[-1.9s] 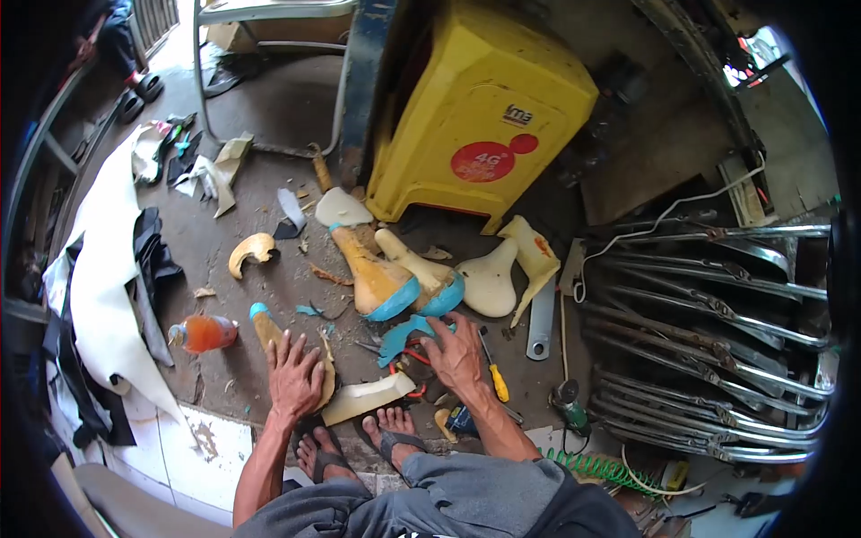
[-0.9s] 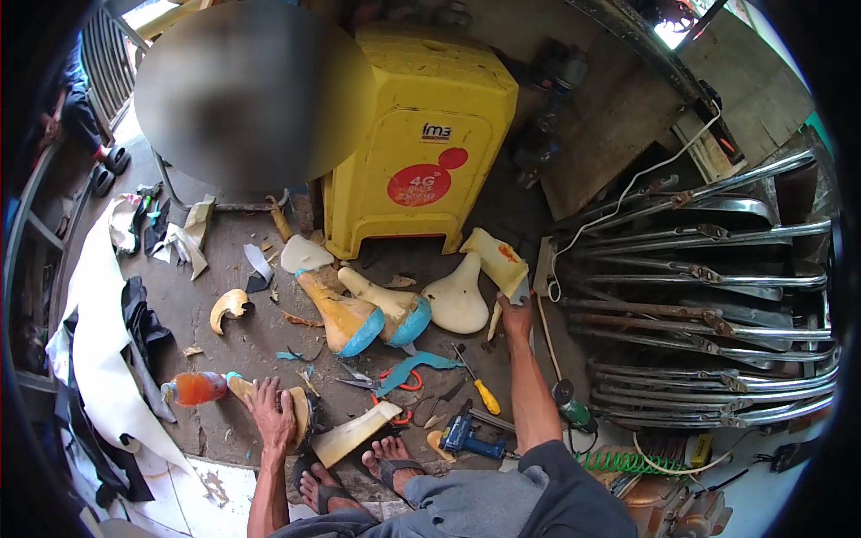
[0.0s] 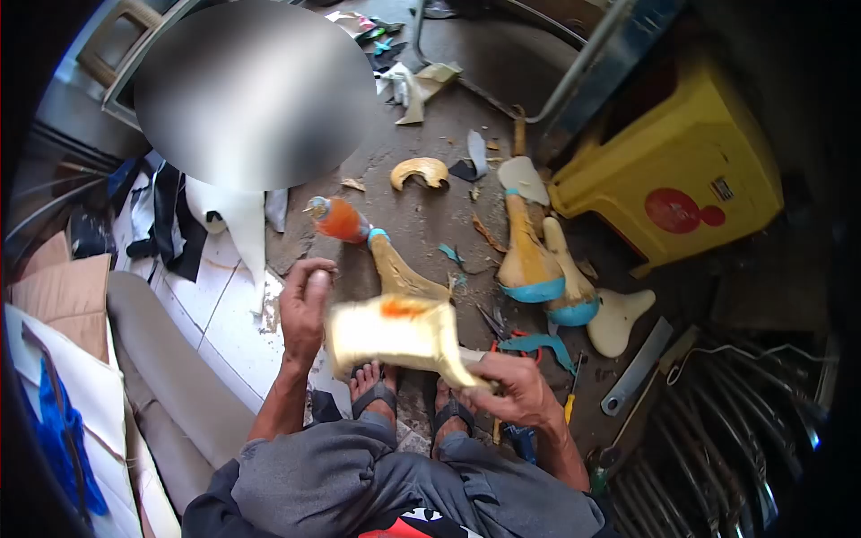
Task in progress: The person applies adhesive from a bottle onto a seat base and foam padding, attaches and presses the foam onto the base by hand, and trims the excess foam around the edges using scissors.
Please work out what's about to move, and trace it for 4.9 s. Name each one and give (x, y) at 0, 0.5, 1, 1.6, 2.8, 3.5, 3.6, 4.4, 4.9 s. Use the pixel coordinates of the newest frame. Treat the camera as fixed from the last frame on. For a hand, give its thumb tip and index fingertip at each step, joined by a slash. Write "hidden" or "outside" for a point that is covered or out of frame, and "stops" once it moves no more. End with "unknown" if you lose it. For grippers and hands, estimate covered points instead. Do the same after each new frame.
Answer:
tan saddle base with blue tip: (401, 276) (401, 276) (405, 294) (371, 336) (383, 324) (386, 328) (386, 329) (385, 320) (379, 316)
yellow foam piece with orange stain: (397, 334) (429, 380) (489, 372) (469, 387) (495, 359) (498, 358) (498, 358) (480, 338) (478, 324)
left hand: (324, 279)/(332, 269) (427, 338)/(419, 326) (450, 294)/(441, 269) (378, 363)/(394, 315) (398, 343)/(416, 296) (398, 346)/(418, 298) (399, 346)/(418, 300) (398, 327)/(402, 282) (391, 321)/(389, 279)
right hand: (467, 394)/(465, 372) (480, 315)/(502, 295) (490, 321)/(482, 319) (458, 341)/(456, 316) (442, 342)/(431, 305) (433, 337)/(426, 303) (432, 338)/(424, 303) (425, 319)/(425, 291) (416, 315)/(413, 287)

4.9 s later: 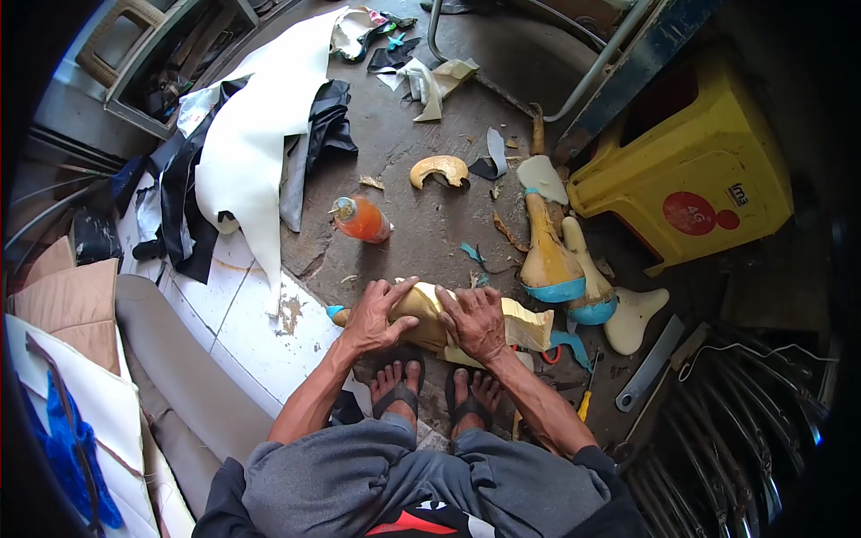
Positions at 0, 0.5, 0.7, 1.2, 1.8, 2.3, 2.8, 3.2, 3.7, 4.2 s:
yellow foam piece with orange stain: (504, 325) (477, 279) (467, 241) (456, 227) (469, 238) (465, 236) (460, 239) (460, 239) (462, 237) (475, 215)
orange-handled scissors: (549, 354) (549, 354) (549, 354) (549, 354) (538, 333) (557, 337) (555, 344) (560, 358) (558, 356) (554, 367)
left hand: (416, 323)/(414, 280) (399, 299)/(390, 267) (393, 292)/(382, 265) (391, 279)/(378, 259) (439, 260)/(432, 246) (427, 253)/(416, 244) (407, 253)/(390, 254) (372, 248)/(339, 242) (417, 257)/(405, 246) (445, 241)/(428, 232)
right hand: (442, 317)/(440, 289) (434, 345)/(451, 307) (435, 344)/(439, 312) (501, 327)/(509, 308) (519, 356)/(535, 337) (531, 353)/(550, 335) (541, 355)/(552, 333) (548, 367)/(564, 347) (547, 369)/(562, 352) (516, 348)/(541, 340)

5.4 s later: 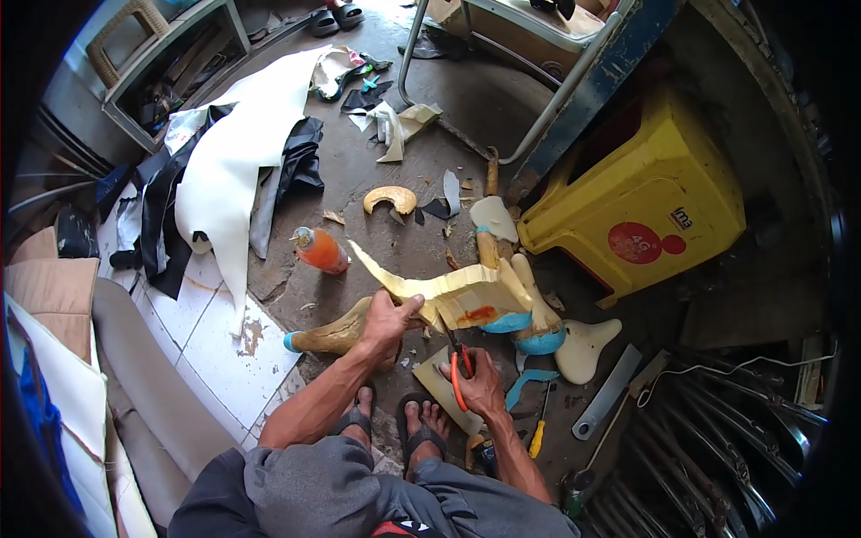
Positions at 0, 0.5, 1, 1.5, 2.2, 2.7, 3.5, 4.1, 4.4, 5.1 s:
yellow foam piece with orange stain: (464, 296) (462, 302) (463, 302) (464, 310) (472, 319) (470, 317) (423, 298) (422, 304) (417, 288) (511, 246)
tapered yellow foam offcut: hidden hidden hidden hidden hidden hidden hidden hidden (380, 291) (434, 262)
orange-handled scissors: (457, 360) (449, 370) (446, 369) (447, 369) (446, 371) (448, 379) (458, 358) (485, 395) stops
left hand: (418, 293)/(419, 292) (408, 307)/(408, 308) (418, 311)/(412, 315) (417, 323)/(409, 312) (415, 328)/(412, 319) (406, 329)/(406, 328) (388, 322)/(392, 314) (403, 327)/(399, 323) (394, 311)/(391, 308) (427, 299)/(419, 281)
right hand: (441, 368)/(466, 358) (435, 374)/(458, 363) (437, 372)/(459, 368) (434, 372)/(456, 361) (432, 372)/(456, 361) (441, 373)/(457, 363) (452, 365)/(475, 360) (489, 380)/(502, 375) (437, 324)/(431, 308) (458, 373)/(462, 362)

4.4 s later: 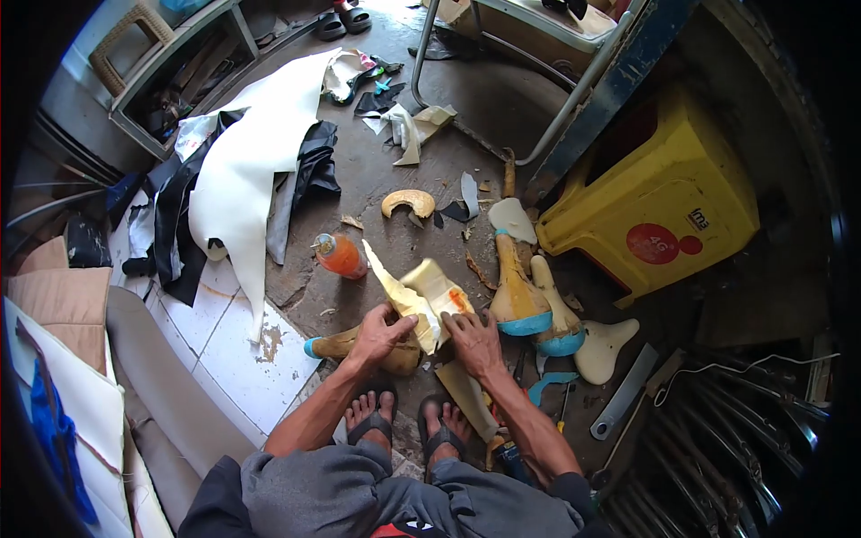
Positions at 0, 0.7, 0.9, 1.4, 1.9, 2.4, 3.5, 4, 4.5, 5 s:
yellow foam piece with orange stain: (437, 292) (530, 248) stops
tapered yellow foam offcut: (401, 296) (454, 265) (448, 270) stops
plastic bottle of orange glue: (340, 256) (340, 256) (340, 256) (338, 255) (392, 308) (394, 324) (322, 352) (328, 350) stops
left hand: (417, 316)/(413, 313) (448, 303)/(440, 285) (413, 306)/(407, 298) (351, 261)/(318, 251) (405, 314)/(389, 295) (409, 330)/(391, 313) (342, 357)/(318, 331) stops
right hand: (459, 328)/(453, 312) (480, 376)/(484, 365) (461, 374)/(468, 362) (476, 387)/(486, 373) (445, 336)/(457, 301) (427, 344)/(439, 306) (404, 299)/(383, 296) (395, 306)/(376, 305) (404, 309)/(380, 306) (420, 347)/(391, 317)

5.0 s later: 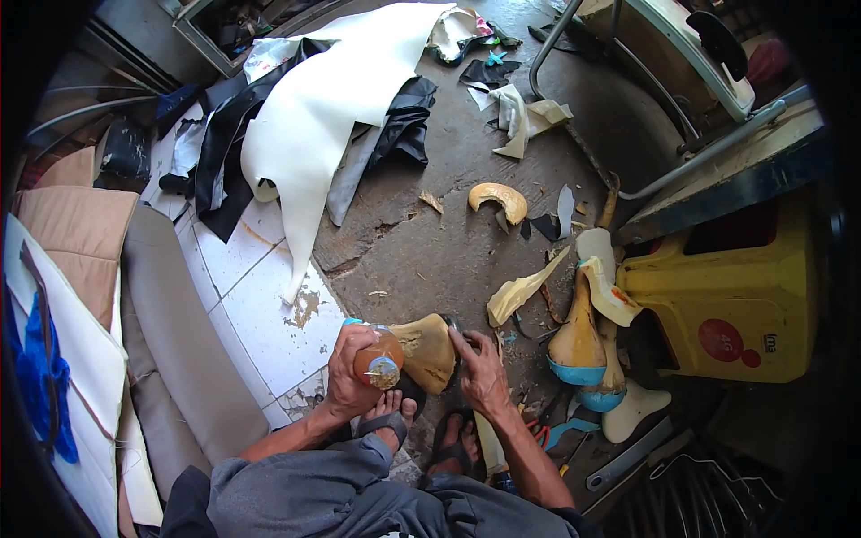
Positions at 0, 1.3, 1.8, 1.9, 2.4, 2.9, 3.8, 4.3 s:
plastic bottle of orange glue: (378, 360) (383, 372) (373, 357) (373, 357) (372, 357) (375, 360) (395, 367) (384, 366)
left hand: (392, 368)/(377, 339) (397, 376)/(381, 358) (392, 376)/(371, 348) (392, 377)/(372, 350) (393, 370)/(373, 347) (398, 379)/(375, 347) (409, 368)/(393, 348) (397, 366)/(383, 345)
right hand: (470, 368)/(452, 331) (484, 315)/(468, 306) (454, 292)/(434, 321) (459, 290)/(434, 315) (486, 311)/(456, 318) (475, 348)/(464, 334) (428, 416)/(423, 383) (483, 349)/(469, 323)

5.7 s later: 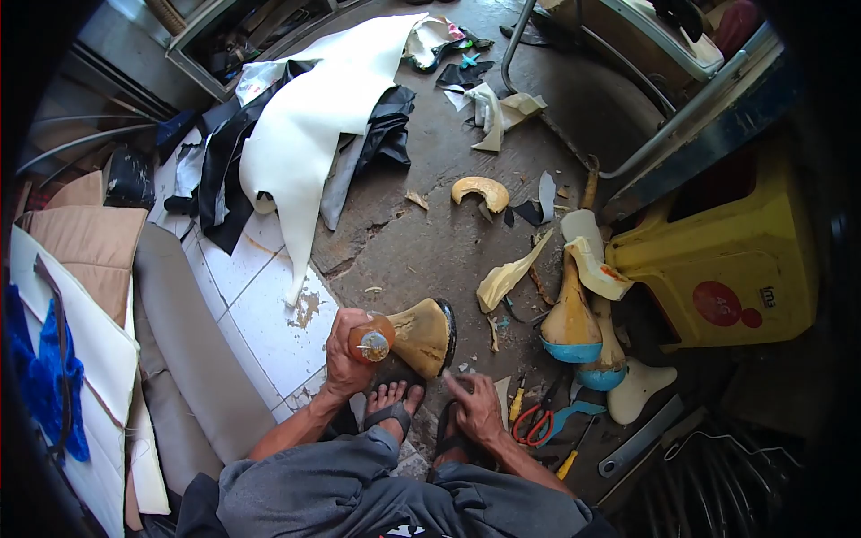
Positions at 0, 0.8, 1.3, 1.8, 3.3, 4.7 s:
plastic bottle of orange glue: (370, 339) (363, 330) (358, 329) (361, 330) (353, 322) (350, 327)
left hand: (382, 347)/(370, 322) (381, 339)/(364, 317) (383, 337)/(360, 315) (386, 337)/(361, 315) (377, 328)/(356, 307) (373, 331)/(350, 310)
right hand: (465, 399)/(450, 371) (459, 368)/(441, 340) (466, 386)/(458, 352) (464, 383)/(454, 352) (460, 396)/(448, 366) (466, 328)/(449, 301)

